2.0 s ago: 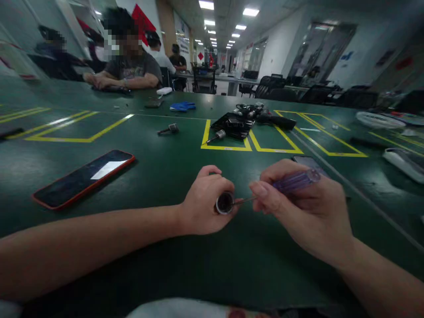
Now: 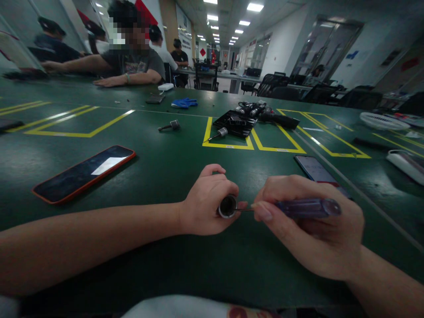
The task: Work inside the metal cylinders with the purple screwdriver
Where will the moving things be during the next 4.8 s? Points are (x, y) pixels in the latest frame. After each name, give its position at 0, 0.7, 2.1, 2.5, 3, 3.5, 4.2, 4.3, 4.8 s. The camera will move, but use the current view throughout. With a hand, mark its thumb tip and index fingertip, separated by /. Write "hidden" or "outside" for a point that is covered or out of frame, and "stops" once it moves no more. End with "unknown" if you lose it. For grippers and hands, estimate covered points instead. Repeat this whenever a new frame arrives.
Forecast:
purple screwdriver: (291, 208) (311, 165) (281, 162) (287, 162) (284, 182) (270, 185) (270, 180) (270, 183) (260, 175)
metal cylinder with shaft: (227, 206) (214, 156) (183, 127) stops
metal cylinder with shaft: (171, 126) (171, 126) hidden (212, 138) (216, 188) (218, 194) stops
left hand: (241, 211)/(235, 202) (232, 168)/(217, 157) (180, 118)/(176, 112) (215, 149)/(210, 132) (221, 200)/(220, 182) (226, 207)/(221, 191) (226, 206)/(221, 191) (226, 207)/(221, 192) (224, 204)/(221, 190)
right hand: (257, 213)/(265, 220) (293, 156)/(293, 168) (268, 155)/(269, 164) (276, 153)/(277, 164) (263, 182)/(266, 186) (251, 190)/(254, 194) (257, 175)/(259, 183) (256, 179)/(257, 187) (252, 167)/(255, 176)

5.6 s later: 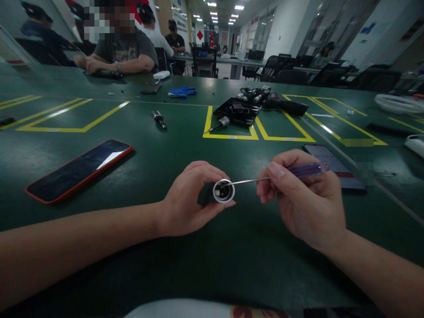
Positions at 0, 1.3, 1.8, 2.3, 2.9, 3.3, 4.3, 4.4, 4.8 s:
purple screwdriver: (286, 174) (288, 176) (297, 182) (298, 184) (309, 183) (294, 181) (278, 170) (283, 168) (298, 184)
metal cylinder with shaft: (223, 191) (221, 191) (224, 195) (223, 196) (223, 196) (226, 201) stops
left hand: (229, 203)/(225, 187) (226, 206)/(220, 186) (230, 208)/(225, 192) (232, 209)/(226, 192) (231, 209)/(226, 192) (232, 213)/(228, 197) stops
right hand: (270, 169)/(271, 176) (267, 175)/(267, 178) (273, 181)/(275, 186) (269, 183)/(272, 190) (275, 183)/(280, 193) (266, 182)/(273, 189) (265, 162)/(273, 176) (270, 160)/(276, 173) (270, 184)/(276, 193)

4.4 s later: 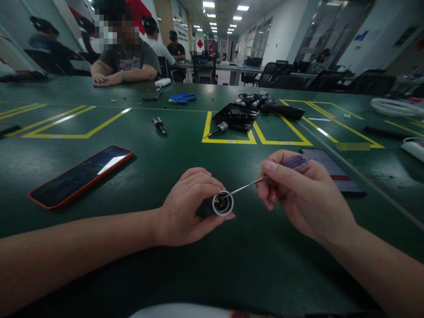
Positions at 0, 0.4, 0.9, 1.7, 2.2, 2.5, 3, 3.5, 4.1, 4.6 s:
purple screwdriver: (275, 172) (287, 188) (270, 175) (285, 195) (267, 177) (272, 173) (281, 197) (270, 176) (280, 174) (262, 166)
right hand: (262, 165)/(269, 177) (261, 188)/(267, 196) (258, 167)/(263, 179) (258, 197)/(265, 207) (257, 165)/(263, 178) (263, 163)/(269, 175) (253, 199)/(261, 210) (261, 163)/(266, 176) (243, 182)/(258, 193) (220, 170)/(245, 184)

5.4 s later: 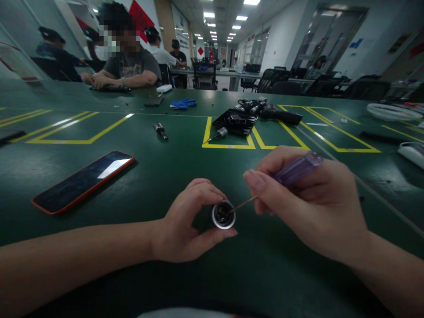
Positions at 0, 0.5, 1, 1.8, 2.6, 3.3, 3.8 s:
purple screwdriver: (282, 178) (261, 176) (274, 176) (270, 182) (279, 187) (282, 185) (295, 179)
left hand: (231, 233)/(227, 209) (228, 228)/(224, 207) (228, 227)/(224, 204) (227, 229)/(222, 202) (227, 229)/(222, 206) (228, 230)/(224, 206) (229, 230)/(224, 209)
right hand: (246, 179)/(258, 195) (251, 161)/(257, 177) (265, 163)/(267, 178) (236, 195)/(253, 201) (246, 194)/(255, 199) (252, 188)/(257, 196) (264, 181)/(266, 192)

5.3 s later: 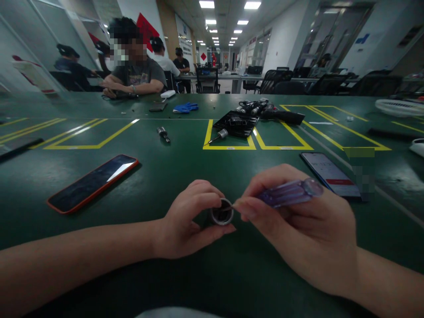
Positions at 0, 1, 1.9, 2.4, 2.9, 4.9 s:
purple screwdriver: (275, 196) (254, 187) (234, 194) (233, 210) (255, 221) (250, 240)
metal cylinder with shaft: (221, 212) (214, 206) (214, 229) (213, 243) (213, 246) (213, 254)
right hand: (240, 205)/(249, 208) (231, 202)/(236, 209) (194, 219)/(211, 227) (197, 232)/(209, 247) (217, 249)/(214, 253) (208, 259)/(204, 269)

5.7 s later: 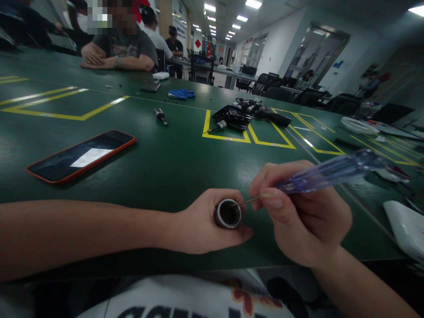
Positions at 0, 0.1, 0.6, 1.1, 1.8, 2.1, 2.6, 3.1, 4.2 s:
purple screwdriver: (308, 179) (290, 183) (294, 184) (291, 172) (261, 179) (265, 185) (241, 139) (250, 142) (250, 149)
metal cylinder with shaft: (228, 214) (228, 213) (228, 214) (225, 205) (199, 186) stops
left hand: (252, 235)/(247, 225) (251, 235)/(248, 222) (251, 236)/(252, 220) (250, 226)/(245, 211) (216, 189)/(210, 189) (217, 191)/(213, 189) (216, 191)/(213, 184) (217, 192)/(213, 186) (217, 194)/(217, 185)
right hand: (255, 197)/(257, 198) (253, 200)/(254, 200) (250, 201)/(252, 205) (249, 191)/(248, 194) (224, 186)/(233, 187) (222, 187)/(235, 191) (193, 159)/(220, 164) (197, 160)/(220, 167) (205, 161)/(222, 170)

